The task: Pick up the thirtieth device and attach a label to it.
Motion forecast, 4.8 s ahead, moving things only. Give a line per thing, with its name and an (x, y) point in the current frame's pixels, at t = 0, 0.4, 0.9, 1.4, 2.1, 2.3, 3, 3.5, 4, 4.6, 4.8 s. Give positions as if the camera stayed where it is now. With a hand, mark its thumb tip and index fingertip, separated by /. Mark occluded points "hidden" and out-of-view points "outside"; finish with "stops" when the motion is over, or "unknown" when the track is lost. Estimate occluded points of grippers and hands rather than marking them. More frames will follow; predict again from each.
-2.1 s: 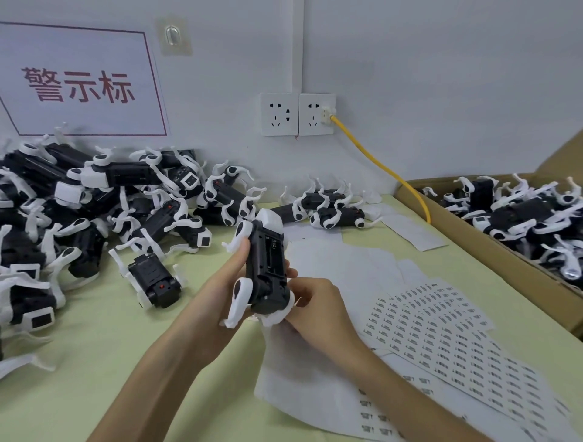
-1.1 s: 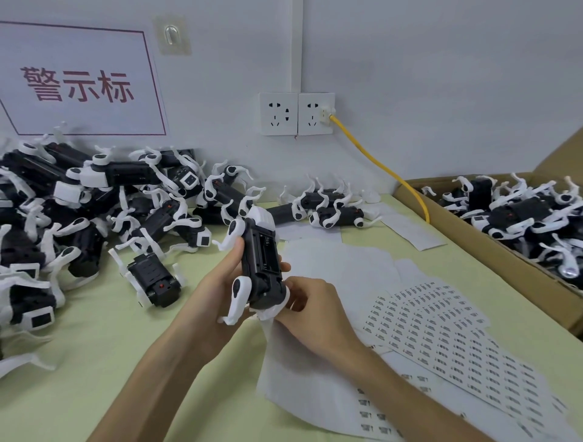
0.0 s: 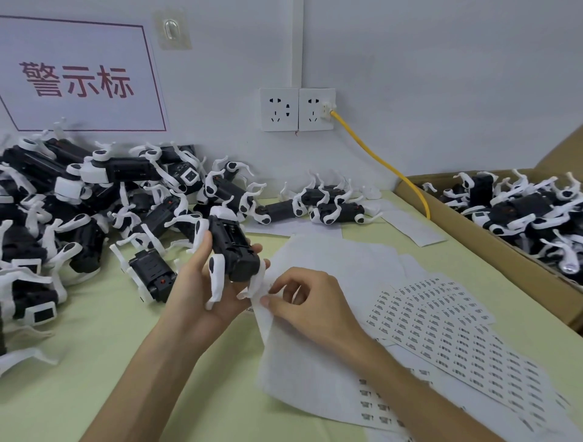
black and white robot dog toy: (232, 250) (236, 247) (259, 255) (225, 253) (232, 260) (235, 260) (231, 260) (190, 238) (214, 247) (220, 244) (227, 242)
small piece of label sheet: (262, 308) (267, 304) (265, 314) (272, 295) (284, 291) (285, 292) (279, 292) (263, 289) stops
tiny white label: hidden hidden hidden hidden hidden hidden hidden (285, 262) (271, 279) (276, 272) hidden
left hand: (211, 228)/(249, 238) (213, 228)/(253, 239) (236, 226)/(273, 242) (219, 242)/(249, 243) (224, 244)/(253, 244) (230, 246)/(257, 249) (221, 242)/(253, 246) (171, 224)/(203, 229) (210, 236)/(243, 231) (208, 224)/(249, 232) (210, 222)/(249, 229)
right hand: (261, 298)/(270, 294) (269, 293)/(275, 294) (260, 298)/(273, 303) (266, 288)/(270, 278) (277, 287)/(276, 288) (279, 287)/(279, 294) (274, 282)/(275, 288) (287, 256)/(293, 263) (274, 273)/(283, 264) (274, 272)/(280, 275) (289, 261)/(278, 277)

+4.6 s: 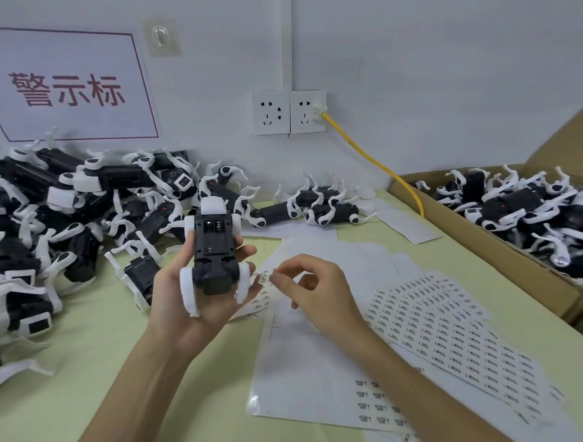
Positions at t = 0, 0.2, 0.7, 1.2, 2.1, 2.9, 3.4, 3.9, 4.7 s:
black and white robot dog toy: (214, 249) (220, 247) (238, 252) (258, 262) (228, 246) (229, 250) stops
tiny white label: (271, 275) hidden hidden hidden (305, 234) (251, 256) stops
left hand: (202, 229)/(243, 236) (203, 227)/(242, 234) (212, 232)/(259, 242) (249, 245)/(271, 257) (237, 252)/(248, 253) (230, 244)/(255, 254) (246, 250)/(263, 264) (254, 252)/(267, 258) (250, 255)/(250, 256)
right hand: (269, 275)/(275, 278) (283, 263)/(273, 280) (271, 280)/(267, 287) (270, 285)/(271, 285) (314, 246)/(299, 239) (275, 283)/(245, 263) (272, 281)/(243, 260) stops

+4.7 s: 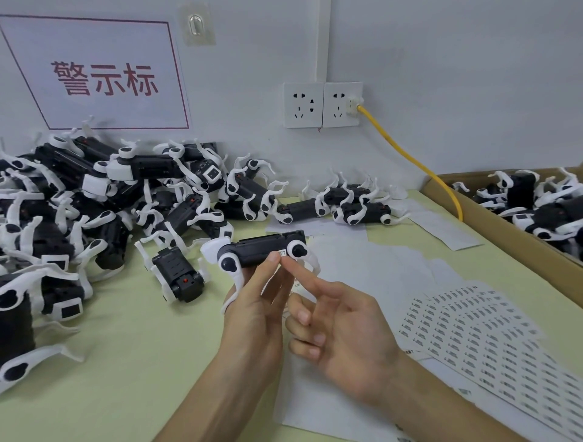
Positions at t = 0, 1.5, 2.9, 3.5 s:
black and white robot dog toy: (261, 251) (235, 247) (278, 254) (384, 222)
tiny white label: (281, 253) (257, 247) hidden hidden
left hand: (283, 252)/(280, 254) (251, 250)/(247, 247) (279, 256)/(303, 265) (317, 301)/(331, 298)
right hand: (307, 285)/(273, 259) (320, 276)/(284, 254) (296, 277)/(304, 253) (414, 224)/(392, 234)

